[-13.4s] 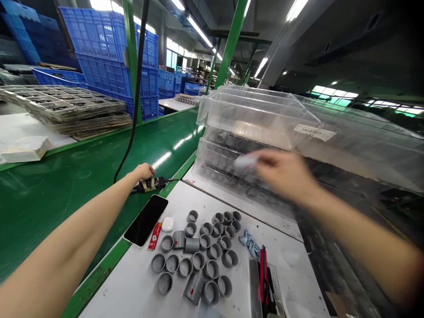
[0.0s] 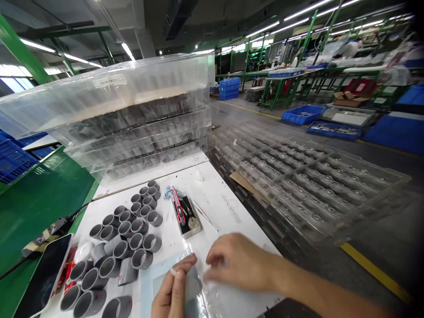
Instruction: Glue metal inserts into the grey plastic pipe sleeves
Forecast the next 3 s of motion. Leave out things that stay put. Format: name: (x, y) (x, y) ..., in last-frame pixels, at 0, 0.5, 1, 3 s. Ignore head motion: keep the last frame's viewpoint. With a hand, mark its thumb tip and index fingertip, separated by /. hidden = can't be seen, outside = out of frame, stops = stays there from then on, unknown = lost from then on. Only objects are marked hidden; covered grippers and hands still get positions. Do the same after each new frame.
metal tweezers: (205, 216) (228, 235) (255, 282) (252, 286)
thin translucent glue nozzle tip: hidden (205, 282) (227, 283) (207, 316)
right hand: (201, 271)/(203, 264) (230, 238)/(225, 231) (247, 290)/(237, 290) (238, 280)/(230, 291)

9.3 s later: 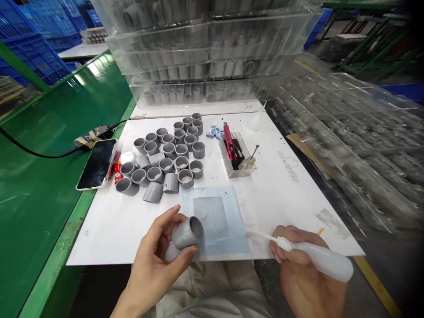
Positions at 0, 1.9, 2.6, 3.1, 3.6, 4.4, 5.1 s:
white plastic glue bottle: (321, 260) (269, 248) (263, 245) (263, 246) (274, 245) (262, 236) (259, 236)
thin translucent glue nozzle tip: (261, 234) (227, 236) (225, 232) (224, 234) (230, 239) (224, 225) (224, 227)
left hand: (188, 243)/(178, 213) (188, 231)/(185, 220) (189, 234)/(187, 221) (189, 235)/(187, 223) (188, 237)/(187, 217) (186, 245)/(192, 229) (187, 244)/(192, 229)
right hand: (294, 245)/(286, 242) (265, 251)/(239, 235) (252, 248)/(241, 230) (249, 248)/(237, 233) (272, 247)/(244, 234) (253, 236)/(240, 222) (251, 237)/(238, 225)

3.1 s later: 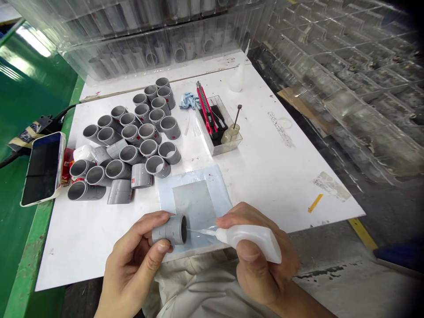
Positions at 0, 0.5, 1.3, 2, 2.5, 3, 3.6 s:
white plastic glue bottle: (252, 240) (266, 236) (250, 227) (247, 228) (249, 230) (259, 221) (246, 222)
thin translucent glue nozzle tip: (203, 231) (212, 236) (203, 221) (203, 223) (204, 232) (210, 224) (202, 220)
left hand: (166, 235)/(164, 220) (166, 236)/(163, 214) (169, 243)/(170, 227) (169, 242)/(170, 227) (170, 243)/(169, 222) (170, 247)/(170, 230) (167, 246)/(170, 231)
right hand: (235, 245)/(220, 227) (264, 238)/(229, 226) (239, 229)/(222, 214) (237, 230)/(221, 217) (244, 230)/(222, 221) (255, 218)/(230, 215) (237, 222)/(221, 212)

